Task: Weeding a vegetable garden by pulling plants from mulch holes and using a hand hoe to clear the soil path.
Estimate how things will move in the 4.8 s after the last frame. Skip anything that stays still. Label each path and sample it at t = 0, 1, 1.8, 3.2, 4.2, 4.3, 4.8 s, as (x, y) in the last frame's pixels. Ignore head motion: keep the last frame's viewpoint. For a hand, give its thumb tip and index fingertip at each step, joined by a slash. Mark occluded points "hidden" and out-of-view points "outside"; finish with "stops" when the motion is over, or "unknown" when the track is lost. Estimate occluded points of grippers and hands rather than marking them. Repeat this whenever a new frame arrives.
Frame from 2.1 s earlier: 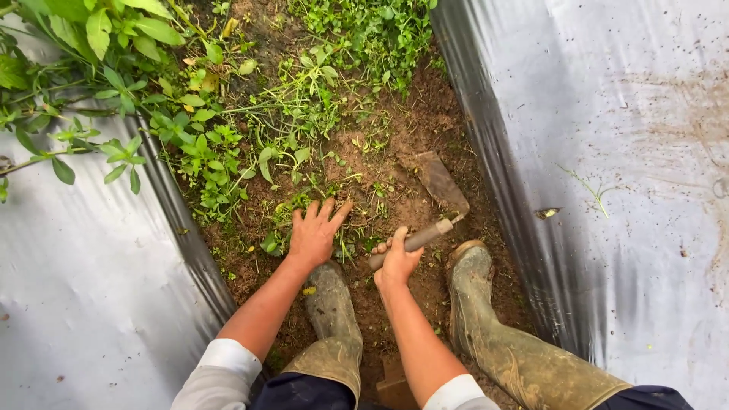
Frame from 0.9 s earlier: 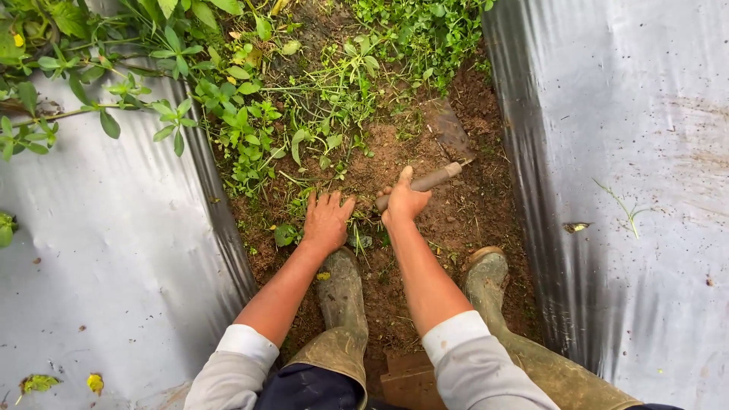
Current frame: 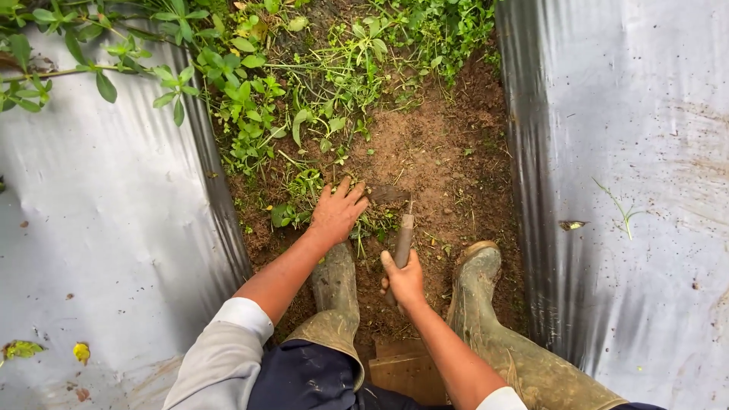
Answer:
hand hoe with wooden handle: (407, 222) (370, 173) (401, 141) (371, 121) (361, 124) (375, 112) (370, 157)
bunch of loose green weeds: (333, 211) (312, 212) (316, 211) (315, 212) (317, 213) stops
left hand: (349, 217)/(363, 203) (322, 222)/(329, 195) (321, 222)/(328, 191) (327, 225)/(321, 184) (329, 225)/(322, 184) (330, 225)/(324, 184) (325, 214)/(328, 185)
right hand: (383, 252)/(393, 256) (364, 210)/(374, 208) (377, 177)/(392, 179) (359, 160)/(370, 161) (344, 160)/(360, 160) (347, 142)/(363, 145) (364, 194)/(375, 194)

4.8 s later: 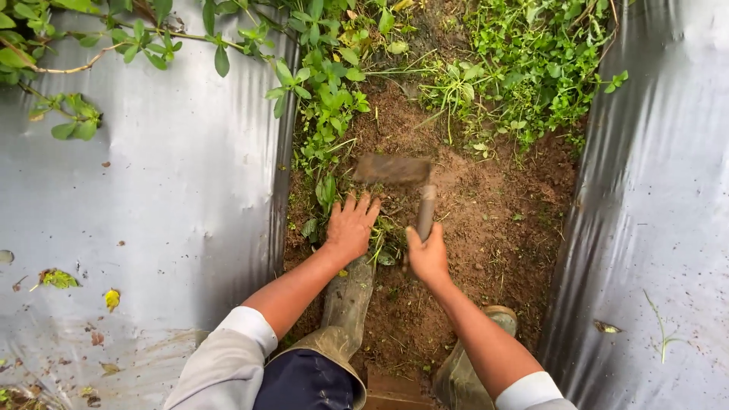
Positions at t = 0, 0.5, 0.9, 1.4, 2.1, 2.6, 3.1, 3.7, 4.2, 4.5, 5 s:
hand hoe with wooden handle: (428, 192) (412, 189) (401, 172) (397, 186) (445, 182) (454, 189) (454, 188) (426, 182) (410, 190) (454, 194) (513, 219)
bunch of loose green weeds: (360, 231) (353, 233) (348, 234) (353, 233) (359, 238) (359, 238) (359, 238) (359, 238) (359, 238) (362, 240) (430, 242)
left hand: (363, 229)/(375, 202) (357, 239)/(361, 206) (357, 245)/(358, 205) (355, 250)/(356, 205) (323, 165)/(327, 157) (356, 131)/(350, 137) (317, 165)/(313, 169) (321, 150)/(315, 157) (331, 132)/(330, 137) (356, 254)/(336, 209) (407, 250)/(414, 216)
right hand: (411, 225)/(420, 228) (398, 225)/(409, 223) (381, 212)/(394, 211) (389, 224)/(400, 221) (420, 218)/(427, 221) (430, 223)/(435, 222) (432, 222)/(439, 226) (398, 214)/(402, 216) (378, 211)/(381, 217) (424, 223)/(428, 226) (479, 240)/(481, 243)

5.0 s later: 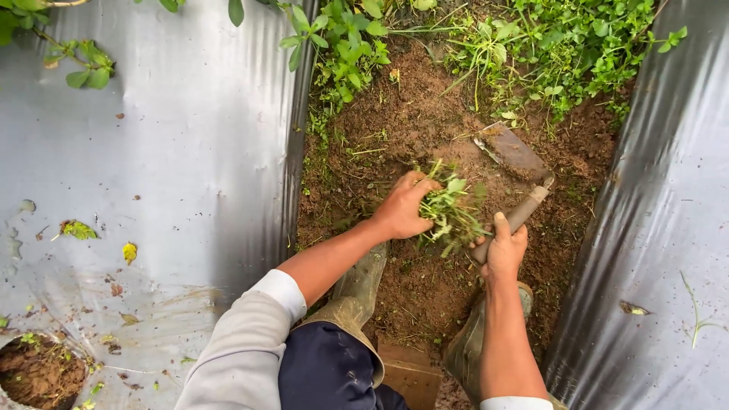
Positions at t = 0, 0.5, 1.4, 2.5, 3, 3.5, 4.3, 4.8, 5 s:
bunch of loose green weeds: (449, 210) (413, 185) (431, 165) (446, 210) (456, 227) (455, 242) (477, 251) (477, 285) (487, 302)
left hand: (423, 221)/(432, 186) (385, 197)/(386, 151) (405, 162)/(383, 127) (431, 167)/(405, 141) (455, 228)/(436, 194) (446, 226)/(430, 206) (456, 270)/(436, 216) (468, 250)/(441, 213) (463, 254)/(434, 230)
right hand: (499, 214)/(502, 219) (417, 224)/(464, 185) (467, 152)/(470, 123) (460, 192)/(476, 182) (447, 226)/(465, 223) (436, 213)/(442, 203) (474, 219)/(488, 212) (478, 216)/(488, 220) (465, 223)/(476, 202)

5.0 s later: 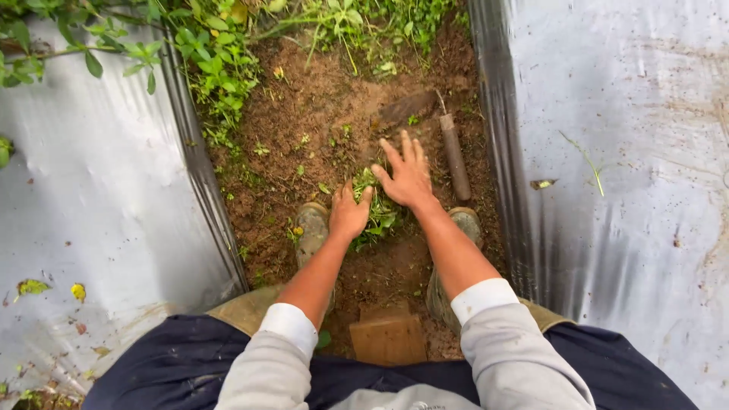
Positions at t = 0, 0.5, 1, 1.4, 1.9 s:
bunch of loose green weeds: (376, 207) (378, 217) (377, 218) (381, 218) (401, 201)
left hand: (373, 185)/(350, 178) (374, 211)/(349, 201) (380, 213)/(355, 207) (377, 215)/(365, 215) (398, 193)/(384, 187)
right hand: (374, 161)/(382, 140) (342, 186)/(339, 171) (374, 196)/(381, 186) (381, 210)/(397, 209) (405, 185)/(427, 180)

